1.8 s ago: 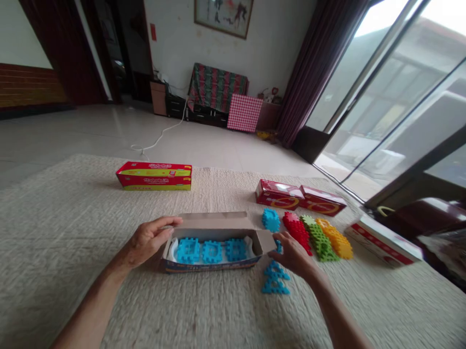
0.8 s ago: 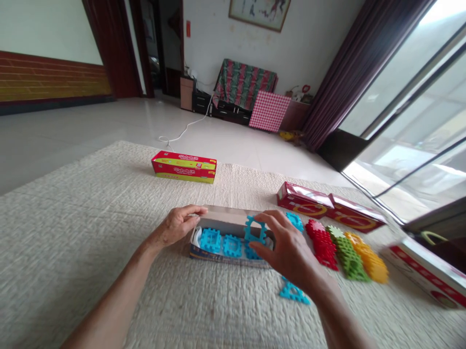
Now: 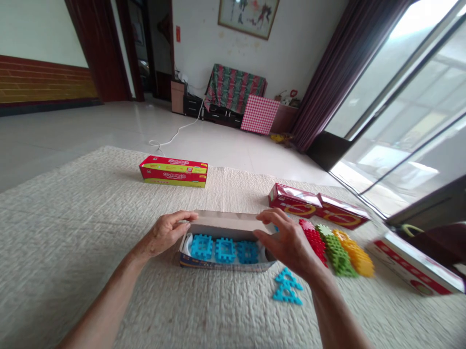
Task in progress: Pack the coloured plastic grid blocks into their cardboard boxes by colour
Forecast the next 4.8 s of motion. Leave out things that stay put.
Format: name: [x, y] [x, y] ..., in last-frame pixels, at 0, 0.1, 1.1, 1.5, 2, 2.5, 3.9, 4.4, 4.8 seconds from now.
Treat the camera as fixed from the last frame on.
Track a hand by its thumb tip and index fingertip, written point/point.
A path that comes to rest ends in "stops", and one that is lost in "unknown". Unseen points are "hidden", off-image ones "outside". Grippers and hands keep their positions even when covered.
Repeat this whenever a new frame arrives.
blue cardboard box: [226, 249] [224, 249] [222, 250] [223, 250] [223, 249] [222, 250] [221, 250] [224, 252] [220, 256]
blue solid square block: hidden hidden [284, 247] [287, 247] [259, 235] [252, 246] [248, 253] stops
blue square frame block: [284, 221] [284, 221] [284, 221] [284, 221] [284, 221] [284, 221] [286, 222] [268, 216] [202, 243]
right hand: [258, 229]/[257, 220] [293, 216]/[289, 214] [291, 242]/[286, 240] [283, 252]/[281, 243] [265, 247]/[263, 231] [260, 256]/[256, 241] [290, 228]/[284, 213] [266, 225]/[260, 204] [213, 239]/[190, 238]

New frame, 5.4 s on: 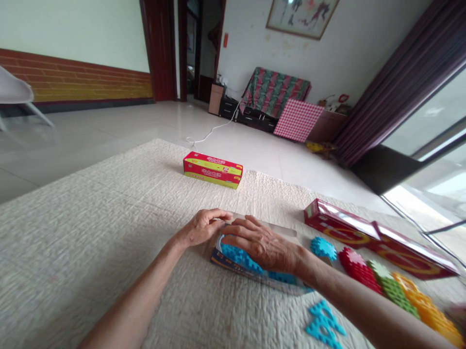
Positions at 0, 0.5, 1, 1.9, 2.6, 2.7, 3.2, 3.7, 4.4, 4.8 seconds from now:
blue solid square block: [323, 248] [323, 248] [326, 248] [260, 253] [256, 257] stops
blue solid square block: hidden hidden hidden [327, 249] [327, 249] [326, 249] [323, 247] [305, 254] [282, 270] [282, 270]
right hand: [242, 246]/[223, 244] [344, 237]/[331, 224] [332, 258]/[323, 243] [269, 268]/[259, 249] [341, 247]/[334, 238] [340, 255]/[331, 243] [333, 257]/[325, 246] [316, 270]/[310, 251] [338, 254]/[332, 244] [331, 260]/[322, 247]

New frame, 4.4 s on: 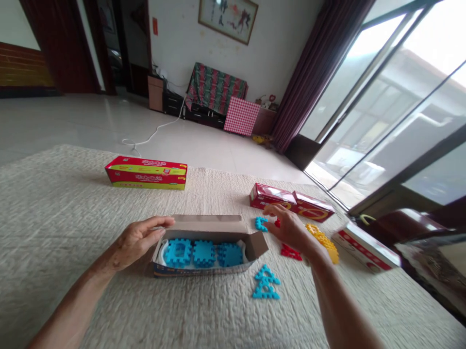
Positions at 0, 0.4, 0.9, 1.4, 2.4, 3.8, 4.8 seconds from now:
blue square frame block: [262, 223] [264, 223] [269, 216] [215, 233] [179, 250] stops
blue square frame block: hidden hidden [261, 226] [261, 226] hidden [228, 231] [206, 251]
right hand: [267, 224]/[263, 218] [269, 230]/[262, 222] [269, 223]/[266, 215] [221, 242]/[210, 227] [238, 211]/[224, 206] [234, 243]/[228, 228] [269, 229]/[260, 220]

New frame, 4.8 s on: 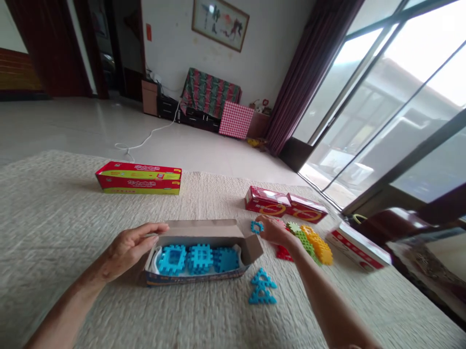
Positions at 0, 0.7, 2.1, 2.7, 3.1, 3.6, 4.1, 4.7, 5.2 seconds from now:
blue square frame block: [257, 227] [242, 234] [228, 260] stops
blue triangle block: [262, 296] [262, 296] [262, 295] [258, 291] [270, 280] [202, 254] stops
blue triangle block: [263, 279] [263, 279] [263, 279] [263, 279] [263, 279] [263, 279] [263, 279] [267, 284] [211, 258]
right hand: [263, 232]/[255, 223] [248, 246]/[239, 227] [275, 309]/[262, 288] [267, 305]/[259, 287] [275, 295]/[270, 272] [213, 260]/[208, 239] [270, 273]/[264, 258] [269, 294]/[261, 279] [209, 264]/[199, 253]

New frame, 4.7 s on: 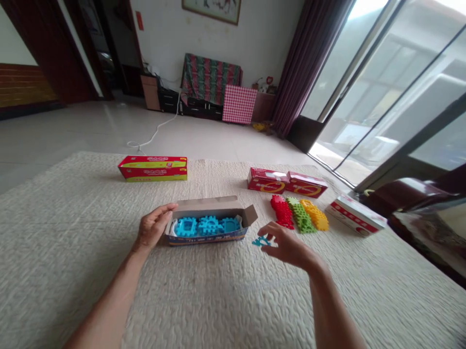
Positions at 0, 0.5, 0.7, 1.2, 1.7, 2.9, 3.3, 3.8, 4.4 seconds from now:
blue triangle block: [262, 241] [215, 221] [212, 219] [234, 220] [230, 223] [230, 223] hidden hidden hidden
left hand: [172, 211]/[175, 205] [172, 211]/[176, 206] [172, 211]/[176, 206] [173, 211]/[176, 206] [160, 205]/[160, 199] [176, 213]/[175, 204] [160, 214]/[165, 205] [172, 222]/[176, 213] [174, 222]/[177, 215]
right hand: [263, 247]/[257, 238] [213, 225]/[205, 217] [211, 222]/[204, 215] [238, 223]/[231, 216] [261, 201]/[260, 197] [239, 221]/[242, 202] [242, 217]/[240, 209] [240, 223]/[241, 212] [242, 221]/[241, 210]

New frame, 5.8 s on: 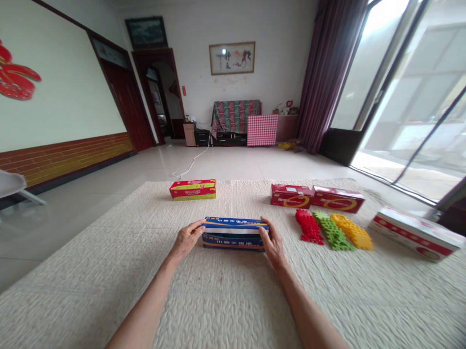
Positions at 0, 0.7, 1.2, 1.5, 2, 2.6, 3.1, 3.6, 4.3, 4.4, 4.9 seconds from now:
blue cardboard box: [234, 234] [233, 234] [237, 228] [241, 206] [239, 194] [238, 194] [235, 190] stops
left hand: [204, 228]/[206, 222] [204, 228]/[207, 228] [211, 235]/[211, 219] [221, 212]/[219, 199] [221, 203]/[215, 191] [226, 208]/[229, 202] [227, 208]/[230, 202] [227, 207]/[231, 203] [254, 199]/[260, 194] [266, 196]/[270, 186] [268, 198]/[268, 189]
right hand: [262, 229]/[261, 219] [262, 232]/[260, 224] [261, 237]/[267, 223] [258, 216]/[264, 207] [255, 201]/[262, 196] [255, 202]/[260, 197] [253, 203]/[258, 195] [255, 205]/[257, 194] [304, 193]/[305, 183] [308, 196]/[310, 186] [301, 197]/[300, 190]

